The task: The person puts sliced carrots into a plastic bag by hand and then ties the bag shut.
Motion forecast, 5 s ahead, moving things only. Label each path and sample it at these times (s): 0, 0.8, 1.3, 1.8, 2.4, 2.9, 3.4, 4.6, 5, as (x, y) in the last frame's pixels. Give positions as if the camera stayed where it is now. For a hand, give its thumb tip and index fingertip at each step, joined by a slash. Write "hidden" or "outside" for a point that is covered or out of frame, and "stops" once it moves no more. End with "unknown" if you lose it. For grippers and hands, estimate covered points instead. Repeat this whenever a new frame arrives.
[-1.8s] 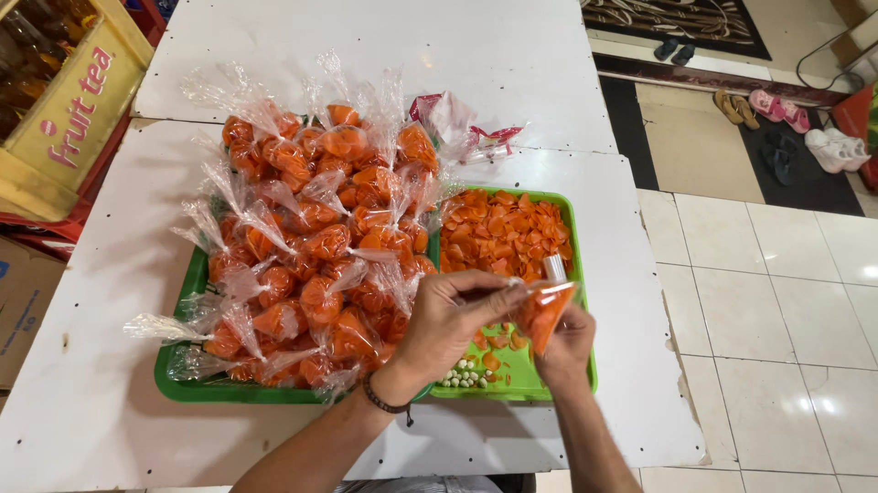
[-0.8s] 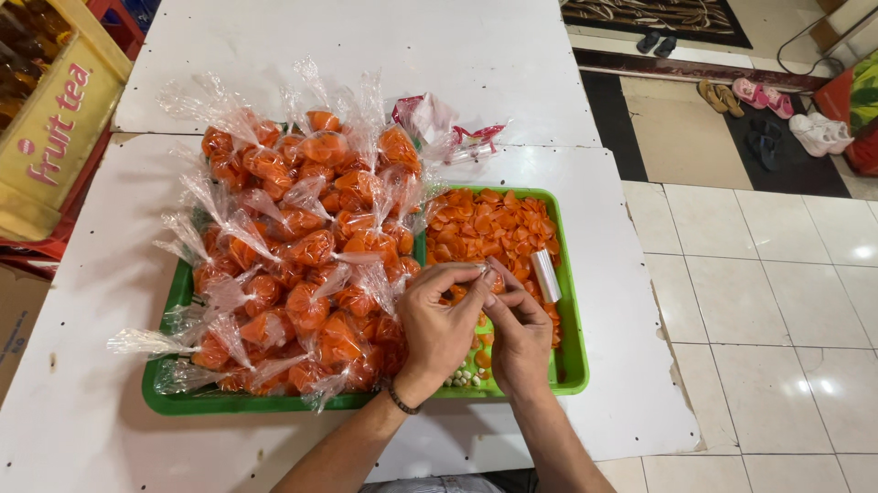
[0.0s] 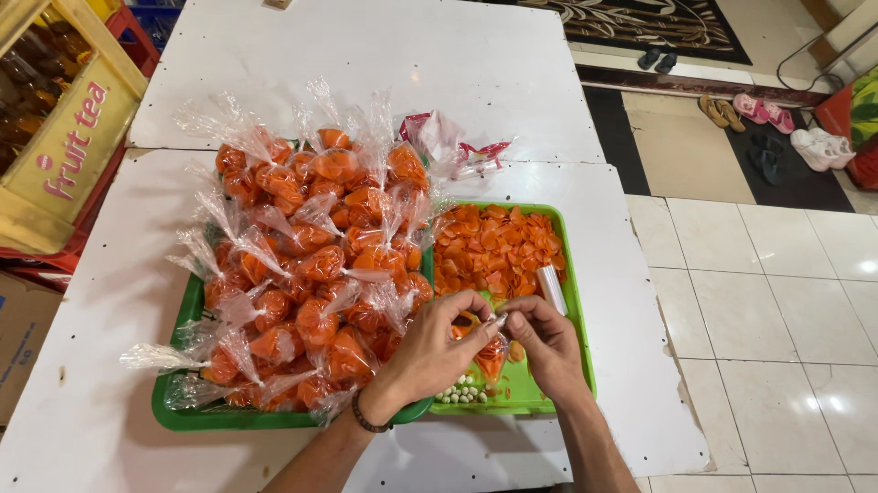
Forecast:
small plastic bag of carrot slices: (491, 351) (478, 345) (463, 348) (447, 336) (443, 343) (347, 269) (358, 251) stops
clear plastic bag for carrot slices: hidden hidden hidden hidden hidden hidden (554, 280) (479, 300) (500, 302)
empty clear plastic bag: hidden hidden hidden hidden hidden hidden (554, 280) (479, 306) (475, 328)
left hand: (493, 331)/(493, 326) (486, 325)/(492, 316) (481, 328)/(476, 329) (471, 326)/(466, 322) (464, 326)/(466, 327) (360, 246)/(364, 245) (376, 257)/(373, 231) (462, 263)/(465, 263) (482, 299)/(484, 284)
right hand: (510, 314)/(499, 310) (508, 331)/(503, 333) (486, 314)/(487, 324) (465, 319)/(472, 321) (497, 281)/(501, 283) (556, 259)/(568, 268) (563, 274)/(567, 283) (504, 299)/(498, 319) (517, 266)/(517, 267)

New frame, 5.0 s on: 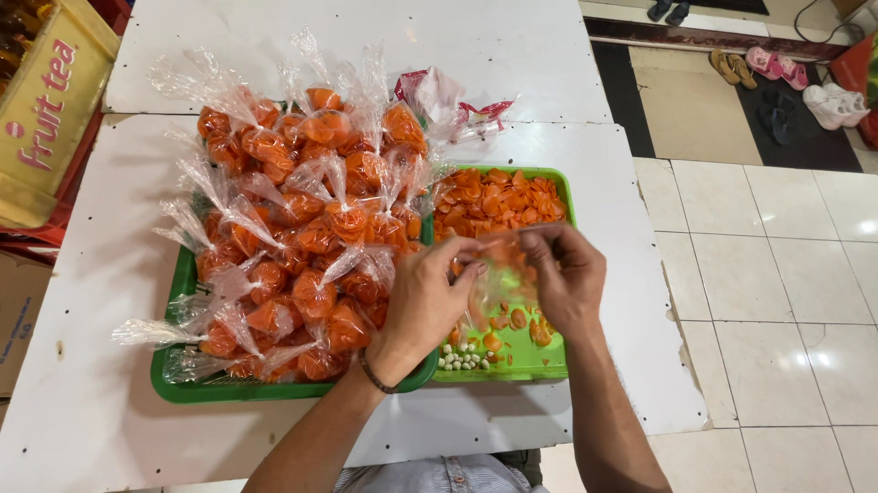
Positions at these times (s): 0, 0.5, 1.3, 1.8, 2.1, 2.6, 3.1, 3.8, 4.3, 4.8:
clear plastic bag for carrot slices: (502, 271) (536, 248) (505, 278) (501, 281) (504, 281) (500, 250) (486, 244) (507, 255) (502, 256) (491, 255)
empty clear plastic bag: (476, 299) hidden hidden (477, 325) stops
left hand: (483, 269)/(485, 252) (502, 310)/(505, 291) (496, 237)/(504, 258) (495, 228)/(496, 245) (492, 234)/(492, 273) (476, 239)/(484, 228) (483, 250)/(478, 246) (485, 259)/(490, 245) (490, 262)/(496, 237) (476, 257)/(472, 246)
right hand: (520, 233)/(519, 235) (568, 221)/(559, 225) (524, 238)/(512, 260) (518, 236)/(510, 250) (525, 241)/(513, 281) (525, 258)/(522, 253) (500, 255)/(503, 254) (510, 257)/(530, 267) (510, 257)/(536, 256) (508, 263)/(528, 255)

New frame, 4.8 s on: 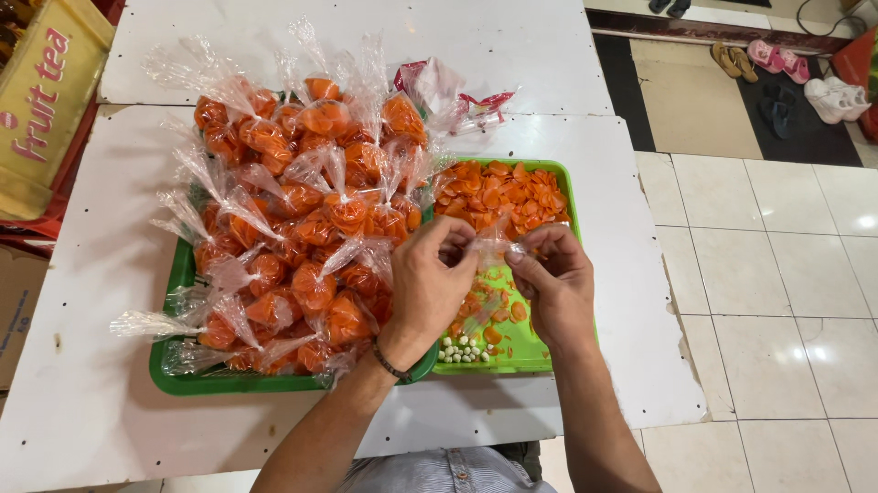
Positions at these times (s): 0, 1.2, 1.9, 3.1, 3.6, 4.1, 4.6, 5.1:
clear plastic bag for carrot slices: (492, 248) (453, 244) (456, 245) (462, 249) (462, 249) (459, 255) (464, 250) (460, 247)
left hand: (477, 249)/(474, 238) (441, 225)/(443, 223) (444, 232)/(444, 229) (445, 238)/(447, 235) (442, 238)/(442, 236) (449, 245)/(453, 240) (445, 239)/(446, 236) (443, 232)/(444, 232)
right hand: (510, 255)/(530, 248) (440, 299)/(445, 270) (442, 274)/(440, 244) (482, 237)/(488, 226) (472, 262)/(471, 253) (466, 250)/(463, 231) (495, 243)/(505, 243) (447, 282)/(455, 280)

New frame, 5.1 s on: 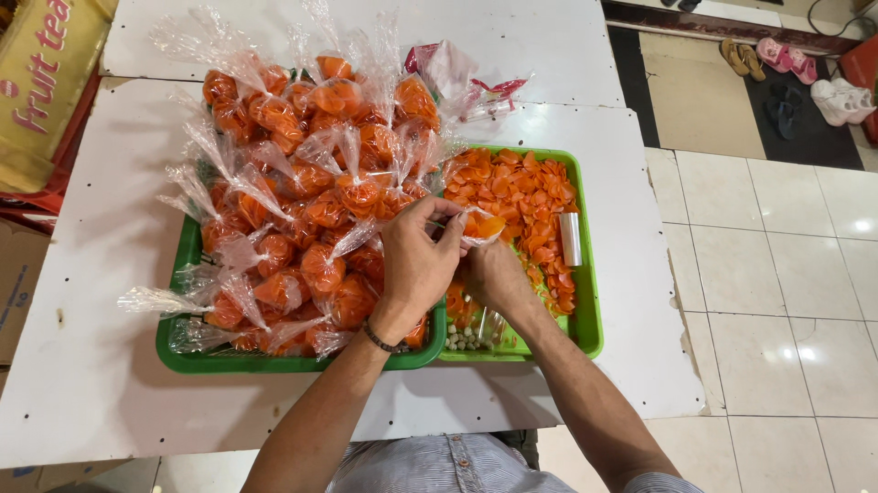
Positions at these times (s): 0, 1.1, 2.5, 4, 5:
clear plastic bag for carrot slices: (476, 231) (480, 236) (483, 243) (508, 234) (464, 244)
left hand: (460, 215)/(461, 216) (466, 225)/(469, 221) (469, 227)/(468, 227) (476, 212)/(481, 207) (442, 222)/(468, 212)
right hand: (457, 268)/(464, 266) (504, 223)/(501, 204) (518, 222)/(513, 210) (536, 218)/(527, 210) (463, 279)/(464, 266)

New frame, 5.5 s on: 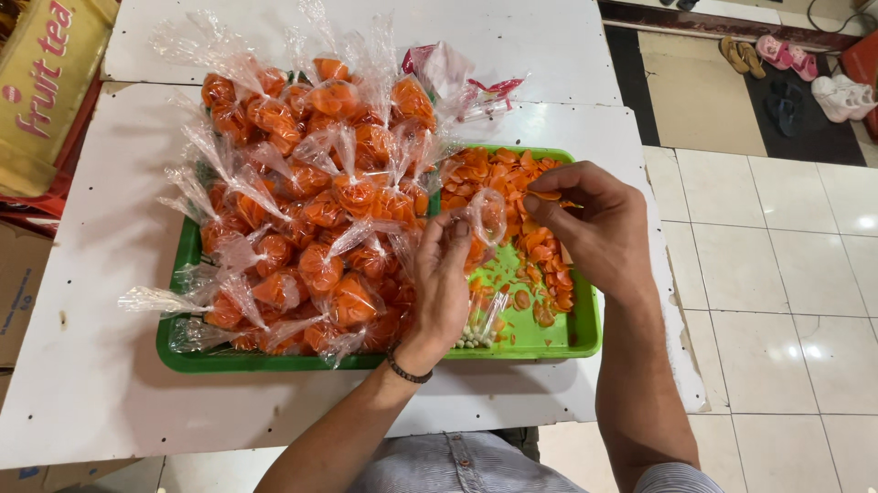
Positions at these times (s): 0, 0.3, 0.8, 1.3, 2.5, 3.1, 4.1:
clear plastic bag for carrot slices: (480, 230) (486, 242) (492, 246) (484, 239) (514, 245) (517, 261) (529, 274)
handful of carrot slices: (546, 196) (516, 210) (503, 232) hidden hidden hidden hidden
left hand: (464, 224)/(479, 216) (468, 236)/(489, 224) (466, 233)/(490, 218) (470, 230)/(484, 212) (522, 247)/(515, 237) (520, 253)/(524, 249) (533, 266)/(550, 267)
right hand: (527, 206)/(534, 192) (500, 221)/(503, 206) (516, 221)/(503, 208) (487, 271)/(487, 245) (516, 252)/(542, 187) (554, 189)/(564, 201) (531, 207)/(555, 235)

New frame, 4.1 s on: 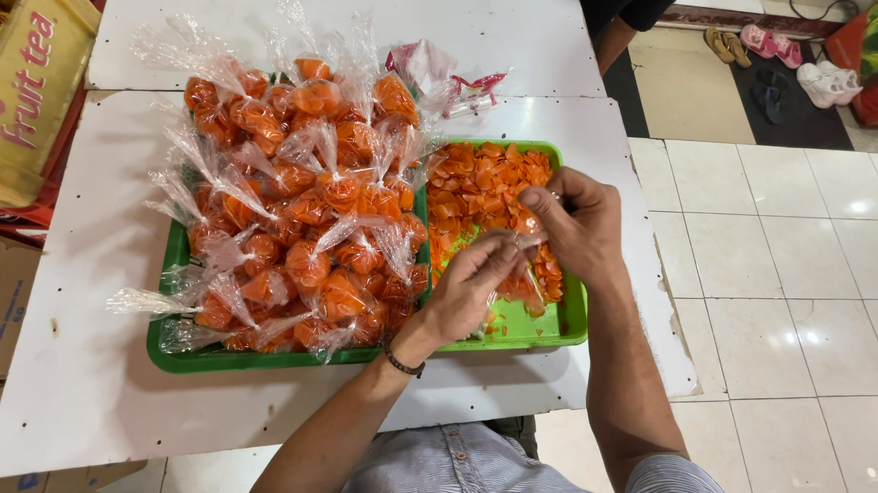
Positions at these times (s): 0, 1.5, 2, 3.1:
clear plastic bag for carrot slices: (513, 263) (495, 241) (496, 243) (486, 251)
left hand: (517, 255)/(533, 255) (488, 223)/(506, 223) (487, 225)/(503, 225) (484, 227)/(500, 238)
right hand: (512, 197)/(536, 224) (485, 264)/(508, 239) (497, 259)/(520, 226) (510, 250)/(518, 228)

